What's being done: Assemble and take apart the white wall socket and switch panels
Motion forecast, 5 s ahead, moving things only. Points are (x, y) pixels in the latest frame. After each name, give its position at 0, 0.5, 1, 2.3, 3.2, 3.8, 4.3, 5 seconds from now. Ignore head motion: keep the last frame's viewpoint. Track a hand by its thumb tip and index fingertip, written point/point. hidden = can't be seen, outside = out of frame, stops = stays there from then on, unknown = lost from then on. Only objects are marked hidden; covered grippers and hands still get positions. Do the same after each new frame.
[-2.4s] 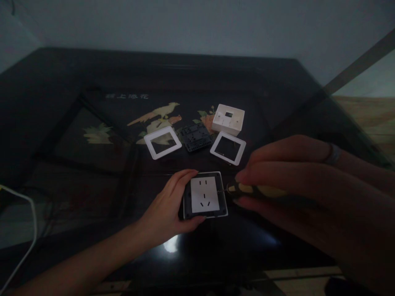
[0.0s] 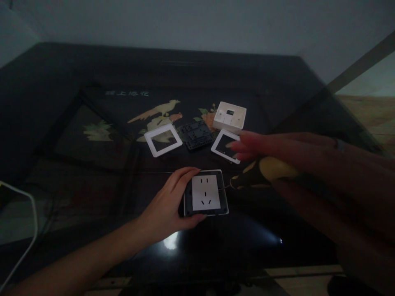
yellow and black screwdriver: (258, 173) (256, 168) hidden (254, 165) (256, 180) (257, 175) (254, 175) (250, 173)
right hand: (276, 190)/(245, 146) (275, 185)/(237, 135) unknown

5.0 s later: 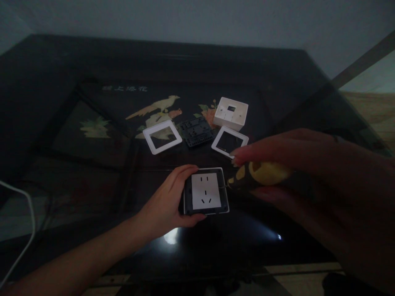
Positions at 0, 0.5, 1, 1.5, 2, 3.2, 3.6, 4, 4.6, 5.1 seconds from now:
yellow and black screwdriver: (256, 173) (255, 172) (254, 170) (260, 170) (251, 171) (257, 164) (268, 120) (235, 164) (223, 168) (219, 168)
left hand: (201, 213)/(198, 170) (201, 211)/(198, 170) (201, 211)/(199, 170) (202, 212)/(200, 171) (200, 211)/(199, 170) (202, 215)/(200, 168) (185, 176)/(193, 167) (189, 180)/(197, 169) (190, 180)/(197, 168) (191, 183)/(197, 171)

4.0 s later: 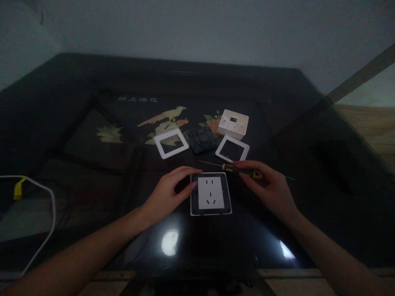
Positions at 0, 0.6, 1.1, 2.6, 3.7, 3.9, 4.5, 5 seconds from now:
yellow and black screwdriver: (236, 169) (225, 173) (220, 173) stops
left hand: (195, 182)/(202, 173) (196, 183)/(203, 172) (197, 185)/(203, 175) (228, 152)/(227, 157) (197, 194)/(200, 192) (198, 193)/(201, 192) stops
right hand: (242, 174)/(236, 167) (234, 183)/(223, 174) (244, 170)/(237, 167) (247, 173)/(240, 173) (224, 218)/(218, 182) (224, 217)/(217, 181) (226, 214)/(217, 183) (226, 215)/(217, 184)

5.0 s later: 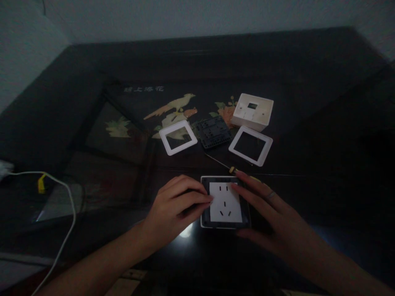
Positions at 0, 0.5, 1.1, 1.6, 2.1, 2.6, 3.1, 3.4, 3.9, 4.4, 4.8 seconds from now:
yellow and black screwdriver: (234, 170) (234, 170) (234, 170) (234, 170) (234, 170) (234, 170) (234, 170) (234, 170) (234, 170) (249, 180) (247, 167)
left hand: (210, 201)/(214, 201) (211, 200)/(211, 199) (212, 201)/(207, 203) (211, 200)/(209, 201) (205, 196)/(207, 195) (206, 196)/(209, 191) (202, 189)/(208, 187) (207, 195)/(210, 188) (208, 198)/(209, 191) (258, 196)/(267, 181) (270, 176)/(276, 171)
right hand: (241, 221)/(231, 188) (241, 222)/(231, 188) (242, 220)/(231, 189) (243, 220)/(230, 189) (242, 221)/(230, 188) (242, 219)/(230, 189) (240, 222)/(231, 190) (239, 222)/(230, 189) (238, 223)/(229, 190) (291, 175)/(281, 163) (318, 169)/(302, 161)

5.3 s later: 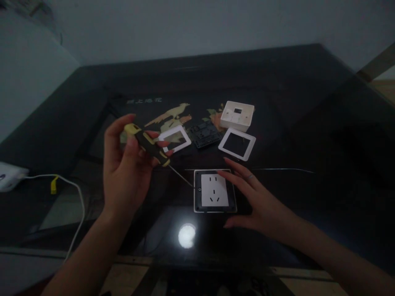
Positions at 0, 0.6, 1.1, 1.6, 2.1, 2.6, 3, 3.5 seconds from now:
yellow and black screwdriver: (153, 149) (150, 158) (151, 160) (167, 169) (183, 179) (189, 180) (196, 178) (190, 163)
left hand: (138, 136)/(132, 120) (155, 156)/(130, 132) (160, 161)/(136, 139) unknown
right hand: (222, 223)/(216, 174) (223, 213)/(217, 174) stops

